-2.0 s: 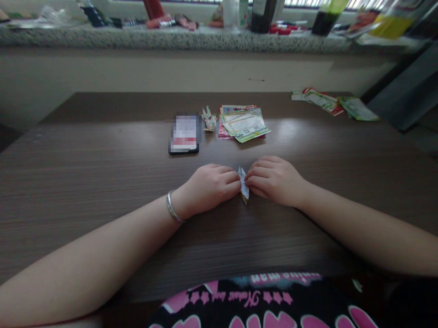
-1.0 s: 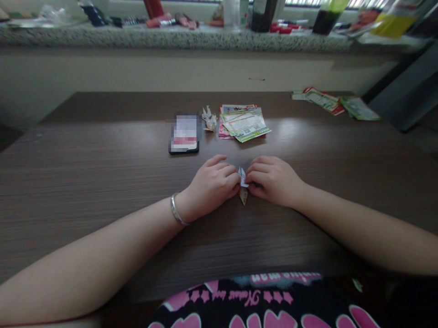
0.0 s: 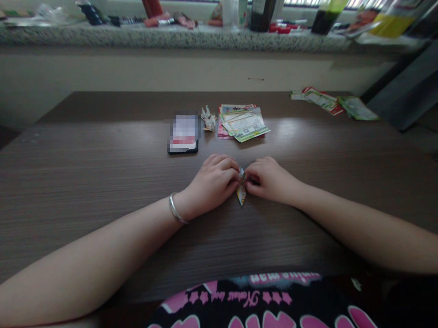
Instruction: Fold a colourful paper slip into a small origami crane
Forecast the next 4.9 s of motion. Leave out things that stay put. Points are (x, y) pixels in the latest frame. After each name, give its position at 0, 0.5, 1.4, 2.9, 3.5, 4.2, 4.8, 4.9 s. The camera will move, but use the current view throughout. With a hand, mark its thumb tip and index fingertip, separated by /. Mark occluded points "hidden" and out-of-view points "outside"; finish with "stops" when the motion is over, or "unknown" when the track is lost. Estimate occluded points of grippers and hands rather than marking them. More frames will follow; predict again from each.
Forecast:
small folded colourful origami paper: (242, 187) (242, 186) (252, 183) (252, 183) (252, 184) (243, 186) (240, 183) (241, 183)
left hand: (239, 181)/(238, 183) (240, 181)/(238, 180) (238, 187)/(253, 176) (235, 190)/(253, 182) (235, 189)/(251, 183) (237, 181)/(239, 173) (237, 181)/(239, 177) (237, 181)/(239, 177)
right hand: (246, 184)/(250, 186) (245, 181)/(251, 183) (249, 175)/(252, 177) (255, 183)/(256, 184) (257, 182)/(254, 183) (247, 191)/(248, 183) stops

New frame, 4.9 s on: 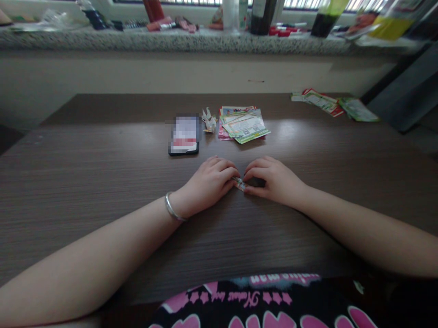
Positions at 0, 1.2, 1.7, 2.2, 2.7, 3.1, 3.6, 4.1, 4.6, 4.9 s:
left hand: (237, 182)/(239, 178) (237, 184)/(235, 186) (233, 183)/(239, 181) (233, 184)/(244, 181) (234, 186)/(244, 182) (236, 186)/(241, 184) (237, 186)/(241, 183) (241, 190)/(238, 187) (237, 186)/(237, 186) (236, 184)/(236, 184)
right hand: (245, 190)/(245, 183) (246, 196)/(244, 185) (250, 183)/(244, 184) (250, 185)/(246, 183) (248, 187)/(248, 186) (249, 186)/(248, 185) (249, 183)/(248, 185) (247, 188)/(246, 188) (246, 186)/(246, 187) (246, 184)/(245, 185)

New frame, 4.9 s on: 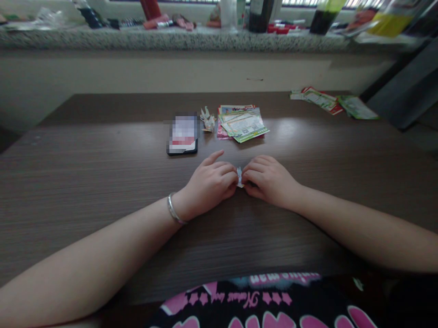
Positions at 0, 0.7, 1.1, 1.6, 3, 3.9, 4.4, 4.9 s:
left hand: (235, 183)/(235, 184) (239, 182)/(238, 182) (239, 182)/(236, 178) (236, 188)/(247, 182) (236, 189)/(247, 181) (235, 184)/(236, 184) (240, 182)/(238, 183) (235, 189)/(245, 180)
right hand: (245, 184)/(244, 184) (246, 180)/(247, 179) (245, 179)/(247, 179) (249, 176)/(251, 176) (249, 181)/(248, 172) (248, 184)/(245, 185) (245, 178)/(246, 182) (246, 176)/(250, 179)

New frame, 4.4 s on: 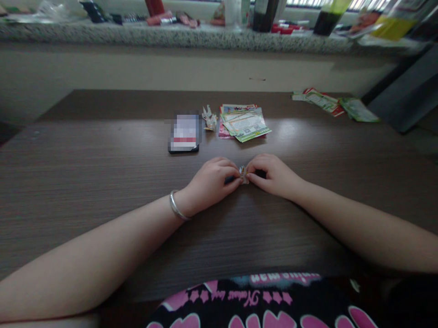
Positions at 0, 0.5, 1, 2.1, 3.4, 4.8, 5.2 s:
left hand: (243, 181)/(241, 181) (237, 187)/(247, 179) (232, 184)/(249, 179) (235, 188)/(248, 182) (240, 184)/(238, 181) stops

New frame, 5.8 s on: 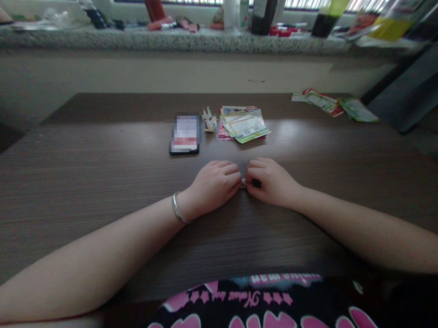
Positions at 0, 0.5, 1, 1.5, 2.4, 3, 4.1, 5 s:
small folded colourful origami paper: (244, 183) (241, 183) (240, 186) (241, 186) (246, 190) (246, 189) (243, 181) (240, 175)
left hand: (240, 182)/(236, 184) (240, 182)/(242, 178) (240, 183)/(242, 183) (240, 184)/(243, 187) (243, 195)/(243, 193) (242, 194)/(244, 192) (238, 184)/(240, 181) (243, 179)/(241, 178)
right hand: (248, 184)/(249, 186) (249, 190)/(247, 180) (248, 187)/(248, 186) (247, 184)/(248, 183) (249, 193)/(251, 193) (250, 193)/(251, 190) (247, 186)/(248, 182) (245, 182)/(248, 181)

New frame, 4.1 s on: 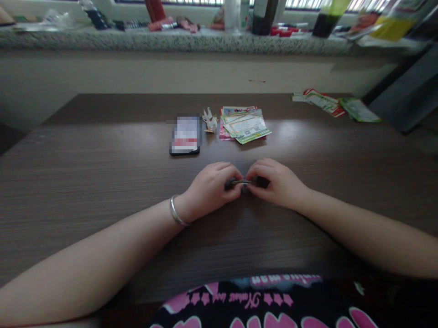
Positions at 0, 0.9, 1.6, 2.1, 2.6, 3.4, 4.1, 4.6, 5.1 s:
left hand: (239, 185)/(241, 182) (244, 180)/(242, 179) (242, 179)/(242, 177) (246, 186)/(245, 181) (243, 183)/(246, 177) (244, 182)/(248, 180) (247, 180)/(249, 177) stops
right hand: (248, 187)/(249, 183) (246, 183)/(249, 182) (254, 179)/(250, 178) (253, 182)/(252, 183) (257, 182)/(258, 182) (252, 182)/(253, 181) (255, 180)/(256, 180) (252, 181)/(254, 181) (251, 180)/(252, 180)

